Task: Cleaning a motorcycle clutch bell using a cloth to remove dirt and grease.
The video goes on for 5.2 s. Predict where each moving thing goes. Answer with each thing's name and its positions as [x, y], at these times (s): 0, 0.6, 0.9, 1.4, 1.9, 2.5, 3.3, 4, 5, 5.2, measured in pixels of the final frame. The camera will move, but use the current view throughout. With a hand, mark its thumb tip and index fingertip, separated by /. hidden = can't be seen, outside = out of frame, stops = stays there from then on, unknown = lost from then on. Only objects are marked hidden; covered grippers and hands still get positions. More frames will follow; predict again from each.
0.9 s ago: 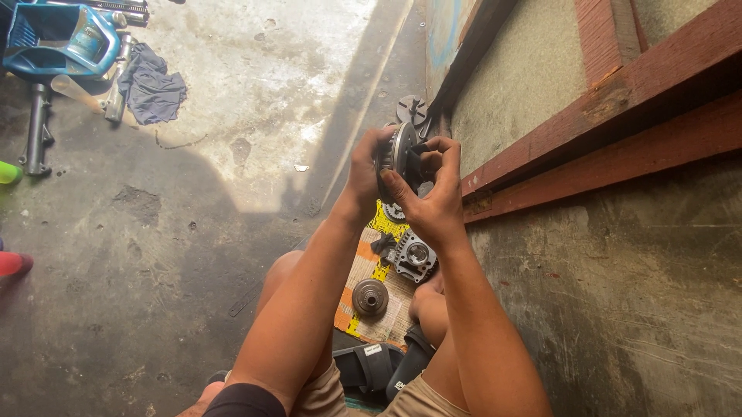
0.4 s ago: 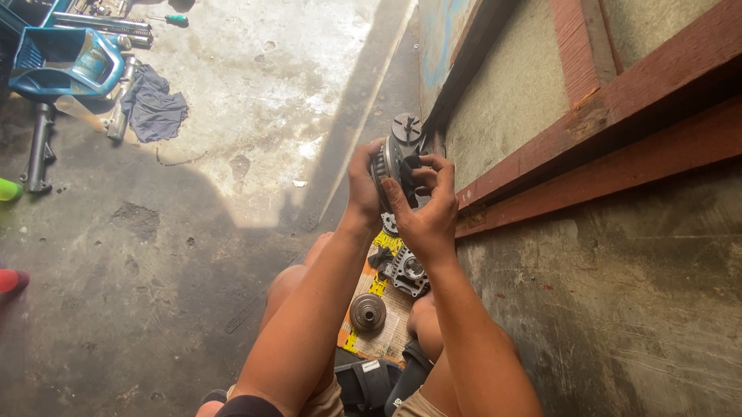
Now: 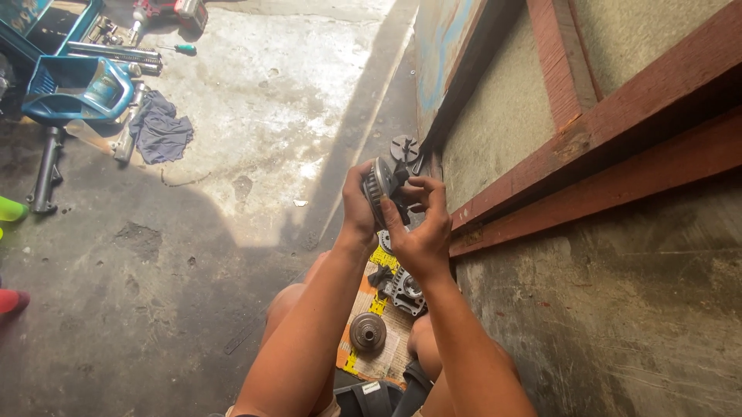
round ribbed metal clutch part: [379, 192] [388, 197] [395, 202] [393, 204] [394, 207] [380, 197] [400, 194] [389, 196] stops
small dark cleaning cloth: [400, 190] [407, 185] [410, 189] [411, 193] [415, 197] [406, 197] [425, 192] [407, 193] [409, 193] [417, 194]
left hand: [360, 162]/[395, 169] [384, 165]/[393, 172] [395, 168]/[395, 173] [389, 170]/[407, 184] [385, 173]/[404, 191] [363, 159]/[390, 173] [416, 193]/[394, 154] [384, 168]/[400, 175] [394, 171]/[390, 165] [402, 182]/[384, 160]
right hand: [380, 200]/[408, 181] [407, 194]/[426, 163] [403, 194]/[421, 163] [405, 193]/[420, 163] [400, 197]/[416, 166] [392, 202]/[411, 167] [430, 196]/[437, 162] [391, 209]/[413, 165] [401, 204]/[417, 163] [422, 196]/[430, 163]

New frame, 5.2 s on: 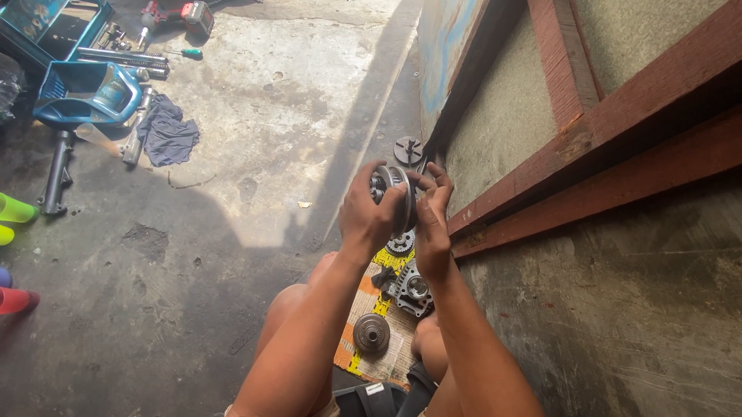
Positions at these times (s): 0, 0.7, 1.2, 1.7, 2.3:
round ribbed metal clutch part: [394, 198] [392, 203] [395, 204] [388, 208] [397, 216]
left hand: [402, 185]/[385, 163] [392, 172]/[397, 174] [395, 175]/[406, 180] [384, 173]/[401, 190] [392, 178]/[408, 197]
right hand: [422, 199]/[430, 166] [403, 204]/[417, 166] [402, 205]/[417, 167] [399, 206]/[413, 168] [406, 203]/[418, 164]

